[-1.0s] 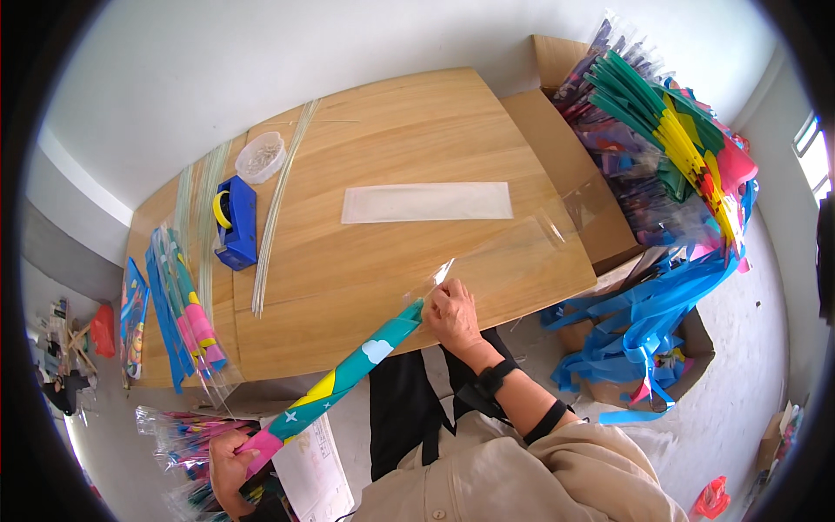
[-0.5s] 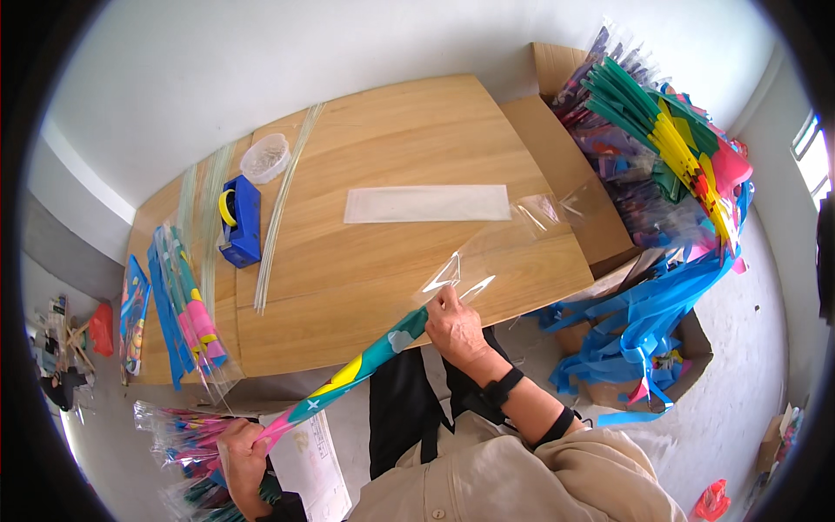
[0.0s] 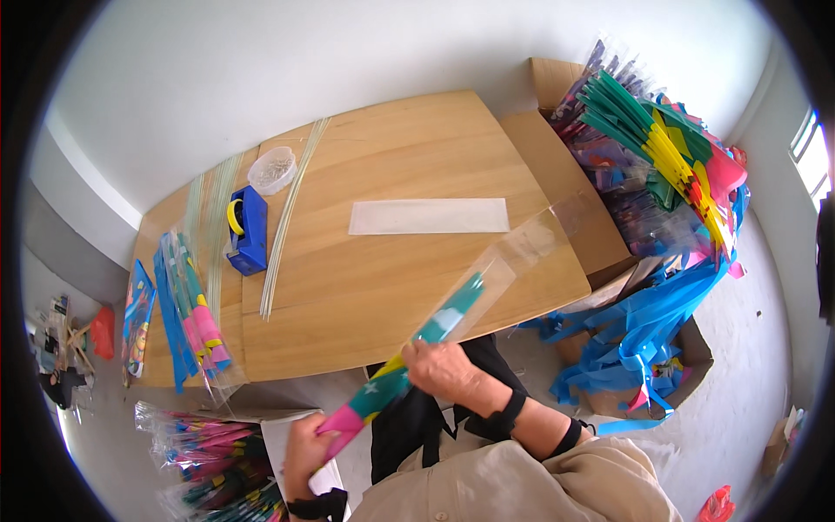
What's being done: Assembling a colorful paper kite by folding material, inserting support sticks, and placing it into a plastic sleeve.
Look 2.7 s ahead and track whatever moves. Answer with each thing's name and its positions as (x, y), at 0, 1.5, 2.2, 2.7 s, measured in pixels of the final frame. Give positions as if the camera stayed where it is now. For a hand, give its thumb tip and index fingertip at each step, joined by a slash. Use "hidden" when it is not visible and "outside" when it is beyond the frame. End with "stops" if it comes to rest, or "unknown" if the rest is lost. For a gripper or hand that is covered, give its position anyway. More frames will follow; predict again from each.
rolled teal, pink and yellow kite: (398, 368) (376, 277) (383, 265) (386, 218)
clear plastic sleeve: (496, 274) (379, 218) (382, 236) (387, 227)
left hand: (338, 435)/(331, 427) (370, 377)/(358, 357) (399, 426)/(391, 398) (384, 341)/(360, 318)
right hand: (415, 361)/(417, 358) (380, 322)/(382, 316) (389, 312)/(392, 307) (397, 331)/(397, 327)

